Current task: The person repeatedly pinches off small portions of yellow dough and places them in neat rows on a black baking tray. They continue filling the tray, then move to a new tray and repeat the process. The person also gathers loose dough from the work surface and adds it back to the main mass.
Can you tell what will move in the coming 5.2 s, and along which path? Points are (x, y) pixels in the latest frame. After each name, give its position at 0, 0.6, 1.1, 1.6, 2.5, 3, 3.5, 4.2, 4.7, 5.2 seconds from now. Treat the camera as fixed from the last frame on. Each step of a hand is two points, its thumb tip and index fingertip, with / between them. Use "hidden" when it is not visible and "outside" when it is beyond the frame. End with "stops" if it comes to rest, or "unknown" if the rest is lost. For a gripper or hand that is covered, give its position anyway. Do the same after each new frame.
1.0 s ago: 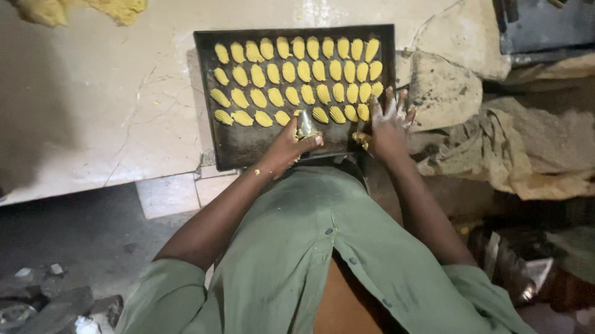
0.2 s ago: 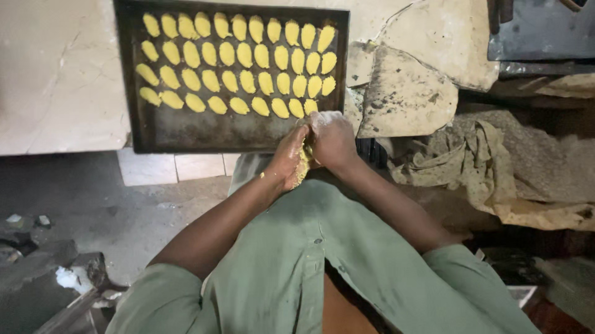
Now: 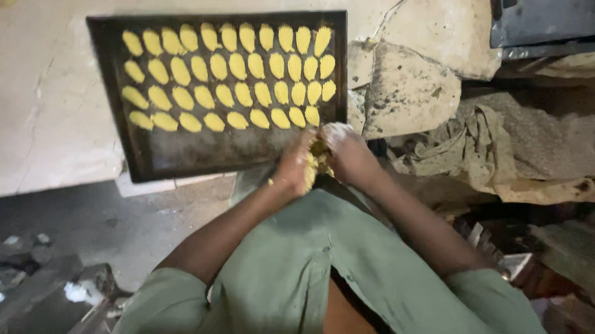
black baking tray with rows of cookies: (226, 93) (226, 93) (226, 93) (226, 93) (226, 93) (226, 93) (256, 80) (389, 36) stops
small metal piping nozzle: (318, 148) (341, 147) (346, 148) (342, 136) (203, 140) (150, 170) (115, 147) (121, 93) (129, 100) (113, 107)
left hand: (312, 129)/(323, 133) (340, 133)/(353, 143) (337, 133)/(357, 142) (354, 150)/(345, 126) (208, 142)/(227, 145) (132, 149)/(162, 160) (110, 149)/(142, 145) (134, 98)/(140, 91) (128, 100)/(157, 102) (113, 104)/(141, 106)
right hand: (326, 150)/(323, 134) (346, 137)/(352, 136) (350, 149)/(349, 138) (351, 143)/(344, 89) (205, 124)/(205, 95) (142, 166)/(111, 109) (303, 78)/(318, 66) outside outside outside

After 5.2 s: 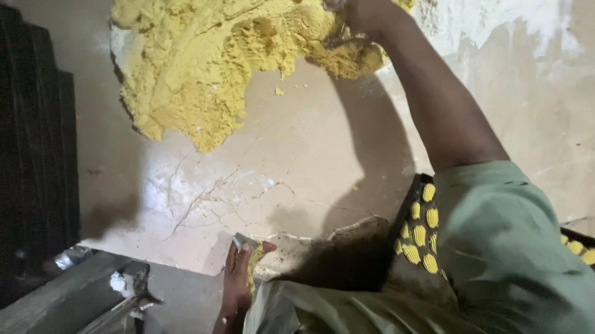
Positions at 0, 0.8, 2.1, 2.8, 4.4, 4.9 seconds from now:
small metal piping nozzle: (242, 243) (209, 264) (176, 253) (236, 236) (216, 222) (243, 223)
hand-sized lump of yellow dough: (351, 46) (312, 106) (304, 190) (319, 136) (455, 77) (360, 133)
left hand: (244, 245)/(260, 242) (210, 268)/(226, 263) (177, 254)/(191, 252) (240, 239)/(251, 236) (218, 225)/(230, 222) (247, 226)/(258, 224)
right hand: (323, 29)/(323, 1) (272, 129)/(278, 81) (270, 216)/(273, 192) (296, 176)/(292, 144) (492, 46)/(536, 52) (407, 114)/(407, 92)

